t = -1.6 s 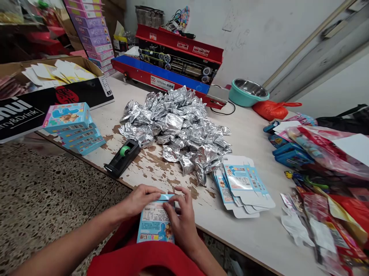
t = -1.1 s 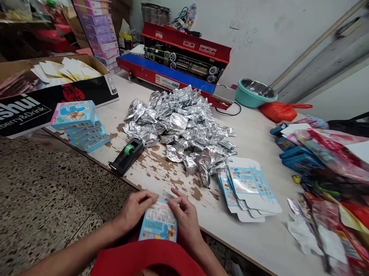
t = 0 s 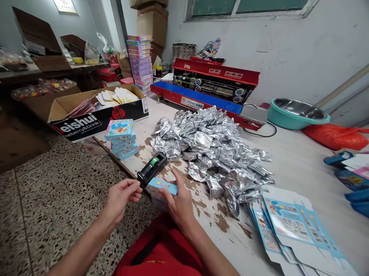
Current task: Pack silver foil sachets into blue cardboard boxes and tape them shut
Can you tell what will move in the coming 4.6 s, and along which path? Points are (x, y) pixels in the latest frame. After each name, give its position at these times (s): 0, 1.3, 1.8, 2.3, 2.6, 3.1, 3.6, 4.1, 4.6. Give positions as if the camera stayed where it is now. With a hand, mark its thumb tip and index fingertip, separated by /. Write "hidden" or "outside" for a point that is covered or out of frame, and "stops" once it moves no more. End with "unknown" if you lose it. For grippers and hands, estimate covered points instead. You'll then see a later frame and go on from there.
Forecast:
blue cardboard box: (163, 188) hidden hidden hidden hidden hidden (118, 125) stops
blue cardboard box: (297, 225) (303, 225) (309, 227) (302, 230) (329, 236) (318, 240) (211, 222) (188, 234) (185, 234)
right hand: (159, 187)/(171, 169) (283, 222)/(332, 227) (335, 227)/(335, 236) (304, 224)/(329, 233) (346, 234)/(364, 240) (338, 231)/(336, 234) (207, 216)/(207, 211) (202, 213)/(200, 211) (192, 212)/(189, 212)

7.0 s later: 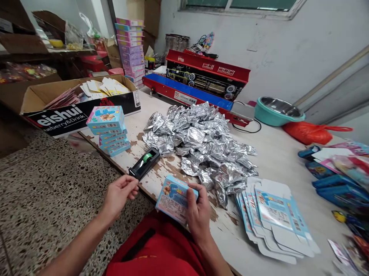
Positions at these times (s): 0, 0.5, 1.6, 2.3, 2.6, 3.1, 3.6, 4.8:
blue cardboard box: (176, 200) (178, 198) (213, 215) (193, 213) (200, 202) (182, 237) (177, 241) (173, 237)
silver foil sachet: hidden hidden (188, 180) (180, 206) hidden hidden hidden hidden
left hand: (140, 182)/(138, 185) (176, 201)/(178, 183) (187, 180)/(192, 178) (182, 203)/(180, 203) (196, 198)/(196, 183) (179, 207)/(180, 203) (181, 218)/(181, 219) (163, 212)/(164, 212)
right hand: (187, 190)/(187, 189) (181, 205)/(186, 199) (209, 230)/(233, 202) (195, 227)/(202, 194) (189, 209)/(213, 190) (196, 222)/(192, 219) (187, 220)/(186, 221) (180, 214)/(181, 217)

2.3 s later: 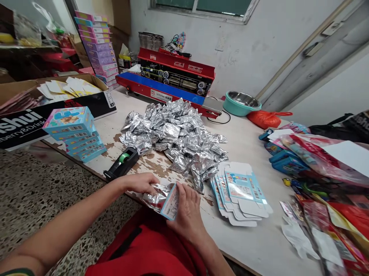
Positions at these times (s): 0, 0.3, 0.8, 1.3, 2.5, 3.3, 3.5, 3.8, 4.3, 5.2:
blue cardboard box: (170, 202) (174, 190) (160, 225) (154, 230) (149, 227) (149, 217) (150, 216) (152, 214) (154, 198) (116, 142)
left hand: (157, 194)/(156, 195) (169, 187)/(170, 173) (156, 198)/(158, 195) (158, 208)/(159, 209) (139, 206)/(142, 206) (108, 170)/(107, 174) (107, 172)/(105, 176) (105, 178)/(105, 180) (115, 184)/(112, 188) (106, 152)/(99, 140)
right hand: (172, 214)/(176, 182) (167, 199)/(186, 177) (172, 209)/(170, 208) (163, 208)/(164, 210) (155, 205)/(158, 208) (152, 194)/(158, 195) (153, 194)/(158, 194) (155, 192)/(159, 192) (159, 189)/(163, 186) (179, 182)/(183, 169)

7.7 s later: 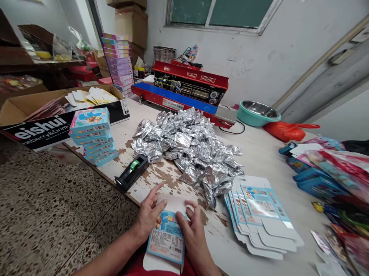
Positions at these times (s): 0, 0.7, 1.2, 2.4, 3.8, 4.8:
blue cardboard box: (167, 236) (154, 244) (151, 237) (163, 212) (222, 224) (187, 208)
left hand: (168, 199)/(168, 203) (160, 219)/(167, 222) (138, 207)/(142, 204) (121, 189)/(117, 192) (187, 175)/(181, 176) (178, 204)/(170, 192)
right hand: (180, 211)/(183, 204) (168, 218)/(171, 211) (155, 213)/(162, 207) (169, 197)/(174, 193) (211, 236)/(236, 213) (179, 215)/(201, 199)

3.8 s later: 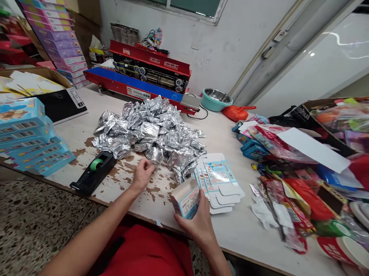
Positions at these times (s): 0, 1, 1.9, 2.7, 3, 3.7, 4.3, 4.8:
blue cardboard box: (187, 199) (155, 194) (138, 239) (140, 228) (136, 230) (136, 225) (137, 223) (127, 202)
left hand: (155, 164)/(151, 166) (145, 194)/(138, 184) (142, 211)/(149, 211) (89, 193)/(91, 188) (81, 184)/(80, 183) (75, 190)/(74, 190) (79, 193)/(73, 194) (108, 199)/(110, 198)
right hand: (179, 211)/(198, 186) (148, 203)/(169, 183) (151, 214)/(150, 213) (138, 211)/(146, 203) (134, 211)/(144, 203) (134, 205)/(144, 200) (136, 205)/(145, 198) (127, 208)/(137, 189)

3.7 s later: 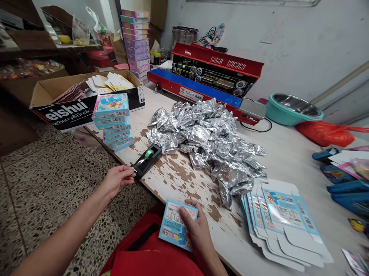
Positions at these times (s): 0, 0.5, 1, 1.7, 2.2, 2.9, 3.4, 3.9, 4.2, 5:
blue cardboard box: (179, 225) (178, 222) (177, 200) (177, 177) (148, 142) (108, 95) stops
blue cardboard box: (288, 211) (288, 211) (288, 211) (288, 211) (276, 205) (216, 195) (189, 206) (180, 225) (177, 231) (171, 230)
left hand: (136, 171)/(133, 170) (136, 173)/(132, 173) (167, 192)/(164, 190) (167, 179)/(165, 171) unknown
right hand: (183, 206)/(187, 203) (183, 205)/(187, 201) (177, 205)/(190, 192) (217, 198)/(220, 182) (274, 205)/(304, 209) (228, 203)/(228, 191) (196, 204)/(202, 189) (191, 208)/(190, 205) (180, 217)/(192, 197) (183, 211)/(181, 214)

